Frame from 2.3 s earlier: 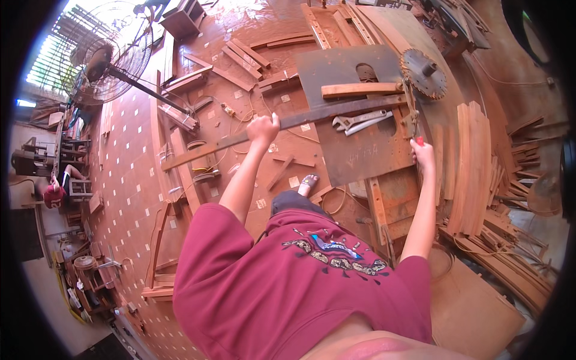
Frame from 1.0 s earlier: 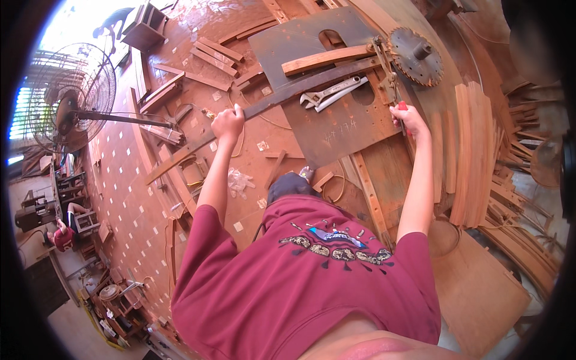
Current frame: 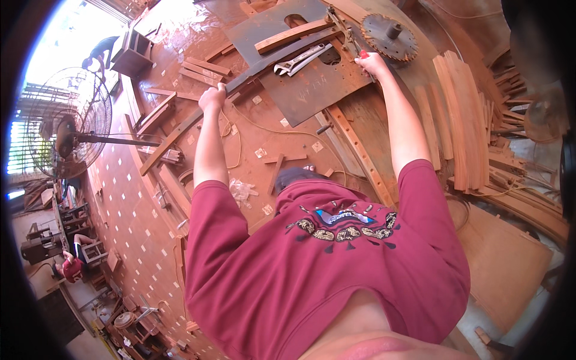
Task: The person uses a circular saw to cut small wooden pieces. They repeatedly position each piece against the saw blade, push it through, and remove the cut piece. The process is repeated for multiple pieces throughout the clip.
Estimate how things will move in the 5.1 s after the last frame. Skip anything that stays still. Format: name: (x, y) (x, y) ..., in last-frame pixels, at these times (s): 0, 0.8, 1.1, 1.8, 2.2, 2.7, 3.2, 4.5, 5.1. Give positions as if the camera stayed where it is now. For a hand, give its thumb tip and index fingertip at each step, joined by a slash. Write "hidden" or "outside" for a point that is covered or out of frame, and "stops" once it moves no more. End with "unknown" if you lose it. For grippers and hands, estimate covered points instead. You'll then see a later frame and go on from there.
metal sliding saw table with long guide bar: (301, 58) (349, 132) (356, 138) (363, 137) (361, 136) (359, 133) (331, 91) (301, 50) (340, 103)
toggle clamp with red handle: (354, 46) (412, 128) (417, 135) (420, 133) (421, 134) (418, 129) (387, 80) (352, 30) (398, 89)
short curved wooden slat: (292, 34) (364, 107) (370, 116) (359, 114) (358, 118) (359, 116) (327, 70) (292, 29) (334, 79)
left hand: (220, 82)/(215, 94) (343, 125)/(328, 106) (361, 143)/(347, 122) (395, 118)/(376, 99) (396, 117)/(380, 100) (309, 150)/(296, 150) (285, 99)/(271, 111) (256, 55)/(243, 70) (293, 105)/(277, 120)
right hand: (353, 60)/(360, 64) (411, 143)/(415, 150) (416, 149)/(420, 159) (421, 148)/(428, 153) (423, 149)/(430, 154) (416, 144)/(421, 154) (389, 95)/(395, 106) (356, 45)/(364, 54) (399, 103)/(404, 112)

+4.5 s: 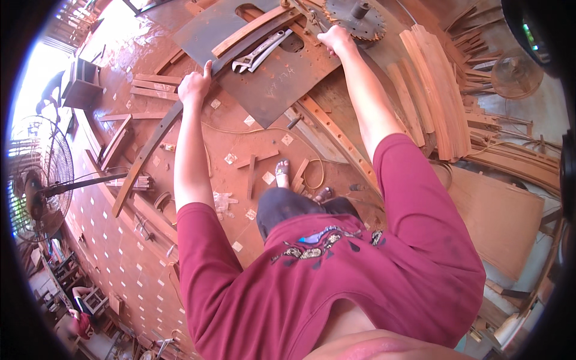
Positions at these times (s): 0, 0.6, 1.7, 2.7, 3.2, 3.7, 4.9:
metal sliding saw table with long guide bar: (261, 49) (313, 102) (345, 140) (303, 118) (280, 79) (275, 58) (343, 131)
toggle clamp with red handle: (315, 21) (370, 78) (400, 118) (371, 79) (344, 54) (330, 32) (401, 104)
short curved wooden slat: (248, 28) (303, 76) (339, 116) hidden hidden (263, 36) (343, 105)
left hand: (211, 62)/(199, 81) (262, 113)/(245, 131) (296, 155)/(281, 171) (223, 77)/(216, 98) (206, 67)/(195, 85) (217, 73)/(209, 91) (300, 140)/(284, 156)
right hand: (321, 36)/(330, 45) (373, 92)/(378, 101) (401, 131)/(404, 140) (345, 57)/(350, 60) (322, 36)/(326, 43) (333, 49)/(339, 55) (403, 120)/(405, 126)

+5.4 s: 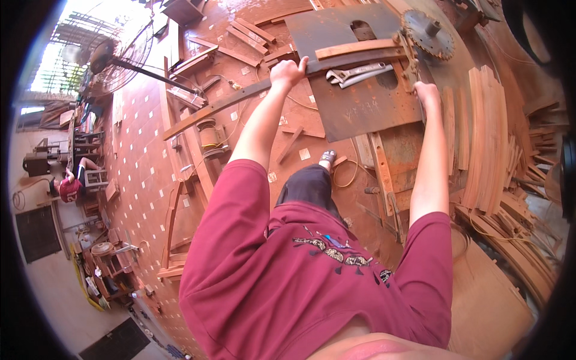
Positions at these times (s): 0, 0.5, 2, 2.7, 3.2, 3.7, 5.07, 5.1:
metal sliding saw table with long guide bar: (356, 70) (337, 38) (342, 44) (369, 99) (375, 112) (368, 89) (344, 50) (341, 48)
toggle clamp with red handle: (413, 70) (390, 35) (398, 44) (428, 106) (434, 116) (426, 94) (399, 49) (398, 50)
short curved wooden slat: (356, 47) (337, 23) (343, 31) (367, 77) (372, 87) (367, 67) (279, 8) (269, 5)
left hand: (307, 58)/(293, 72) (291, 32)/(280, 46) (296, 42)/(285, 56) (322, 93)/(306, 105) (326, 104)/(310, 115) (318, 79)/(307, 84) (248, 21)/(246, 18) (235, 24)/(235, 20)
right hand: (416, 86)/(417, 92) (395, 48)/(402, 53) (405, 64)/(410, 64) (431, 127)/(435, 128) (436, 139)/(441, 139) (429, 113)/(436, 115) (403, 64)/(411, 69) (402, 64)/(410, 70)

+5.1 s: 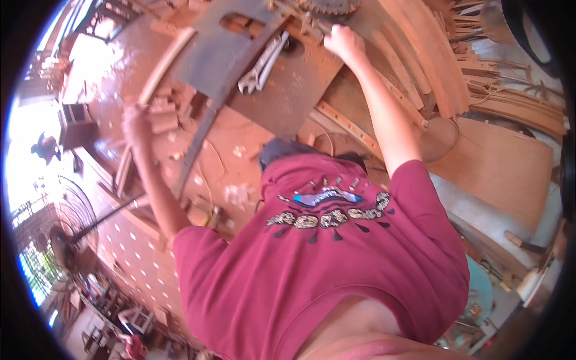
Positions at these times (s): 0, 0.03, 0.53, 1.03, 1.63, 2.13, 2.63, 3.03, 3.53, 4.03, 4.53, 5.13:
metal sliding saw table with long guide bar: (261, 61) (256, 60) (299, 64) (290, 82) (278, 105) (249, 65) (279, 67) (278, 71) (280, 70) (276, 70) (283, 64) (280, 65)
toggle clamp with red handle: (313, 23) (312, 25) (330, 15) hidden hidden hidden (333, 34) (348, 44) (346, 41) (343, 37) (351, 39) (351, 39)
short curved wooden slat: (163, 66) (152, 72) (225, 240) (259, 203) (280, 149) stops
left hand: (149, 107)/(145, 106) (141, 121)/(137, 118) (251, 270)/(245, 268) (271, 232)/(268, 235) (279, 171)/(266, 169) (202, 225)/(194, 215) (216, 117)/(217, 134) (217, 121)/(219, 139) (219, 117)/(221, 137) (217, 123)/(218, 140) (216, 120)/(216, 138) (221, 120)/(222, 137)
right hand: (328, 37)/(335, 36) (327, 38)/(335, 37) (334, 28)/(341, 25) (318, 20)/(325, 13) (319, 19)/(325, 12) (333, 22)/(339, 19) (350, 44)/(359, 38) (363, 39)/(365, 48) (363, 40)/(373, 60) (354, 29)/(369, 39) (394, 70)/(401, 61) (404, 33)/(407, 26)

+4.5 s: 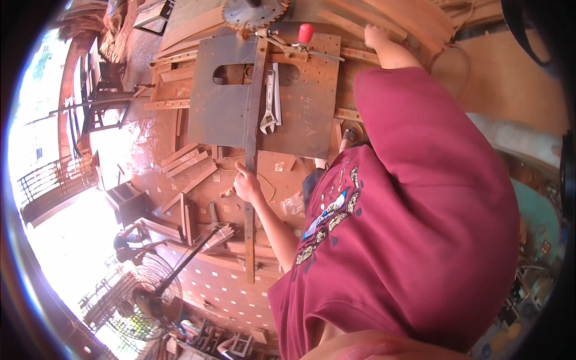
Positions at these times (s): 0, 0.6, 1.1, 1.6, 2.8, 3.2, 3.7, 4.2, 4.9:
metal sliding saw table with long guide bar: (263, 94) (261, 97) (261, 106) (262, 107) (259, 100) stops
short curved wooden slat: hidden (347, 0) (239, 50) (229, 84) (243, 84) (242, 73) (245, 69) (240, 85) (240, 85)
left hand: (237, 162)/(246, 174) (241, 161)/(250, 171) (243, 159)/(254, 170) (243, 160)/(254, 172) (240, 145)/(234, 151) (249, 101)/(243, 107) (252, 94)/(242, 86) (231, 143)/(229, 145) (236, 155)/(250, 171)
right hand: (367, 38)/(368, 26) (348, 2)/outside (256, 10)/(240, 15) (250, 51)/(239, 54) (264, 12)/(262, 9) (295, 32)/(294, 31) (296, 32)/(293, 33) (291, 4)/(312, 23) (332, 16)/(343, 34)

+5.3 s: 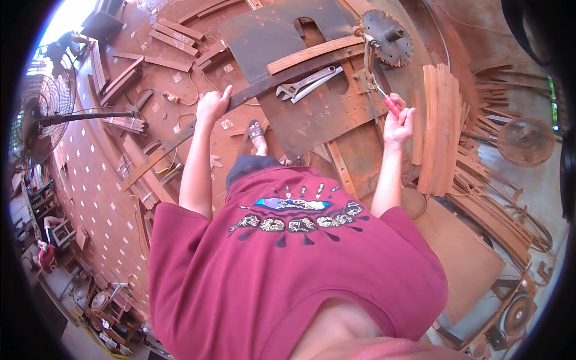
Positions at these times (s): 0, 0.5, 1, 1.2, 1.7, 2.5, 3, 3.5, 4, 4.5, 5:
metal sliding saw table with long guide bar: (301, 76) (300, 74) (303, 79) (301, 78) (303, 65) (304, 65) (310, 79) (327, 115) (329, 125) (326, 97) (288, 38)
toggle clamp with red handle: (373, 83) (375, 84) (376, 84) (371, 84) (365, 70) (367, 65) (365, 67) (378, 99) (388, 121) (377, 99) (352, 44)
short curved wooden slat: (314, 52) (314, 52) (310, 53) (309, 53) (309, 45) (309, 43) (311, 53) (331, 91) (345, 112) (334, 81) (294, 18)
left hand: (231, 89)/(220, 105) (232, 86)/(223, 103) (235, 91)/(226, 107) (232, 89)/(223, 105) (225, 75)/(217, 90) (223, 69)/(214, 82) (226, 81)/(217, 93) (244, 118)/(231, 126) (264, 145)/(248, 152) (257, 127)/(233, 132) (227, 70)/(207, 77)
right hand: (416, 110)/(402, 122) (376, 101)/(390, 112) (370, 100)/(382, 95) (365, 99)/(369, 105) (361, 87)/(366, 95) (362, 84)/(366, 89) (363, 90)/(369, 95) (377, 124)/(381, 128) (386, 144)/(389, 150) (377, 121)/(380, 127) (353, 61)/(357, 69)

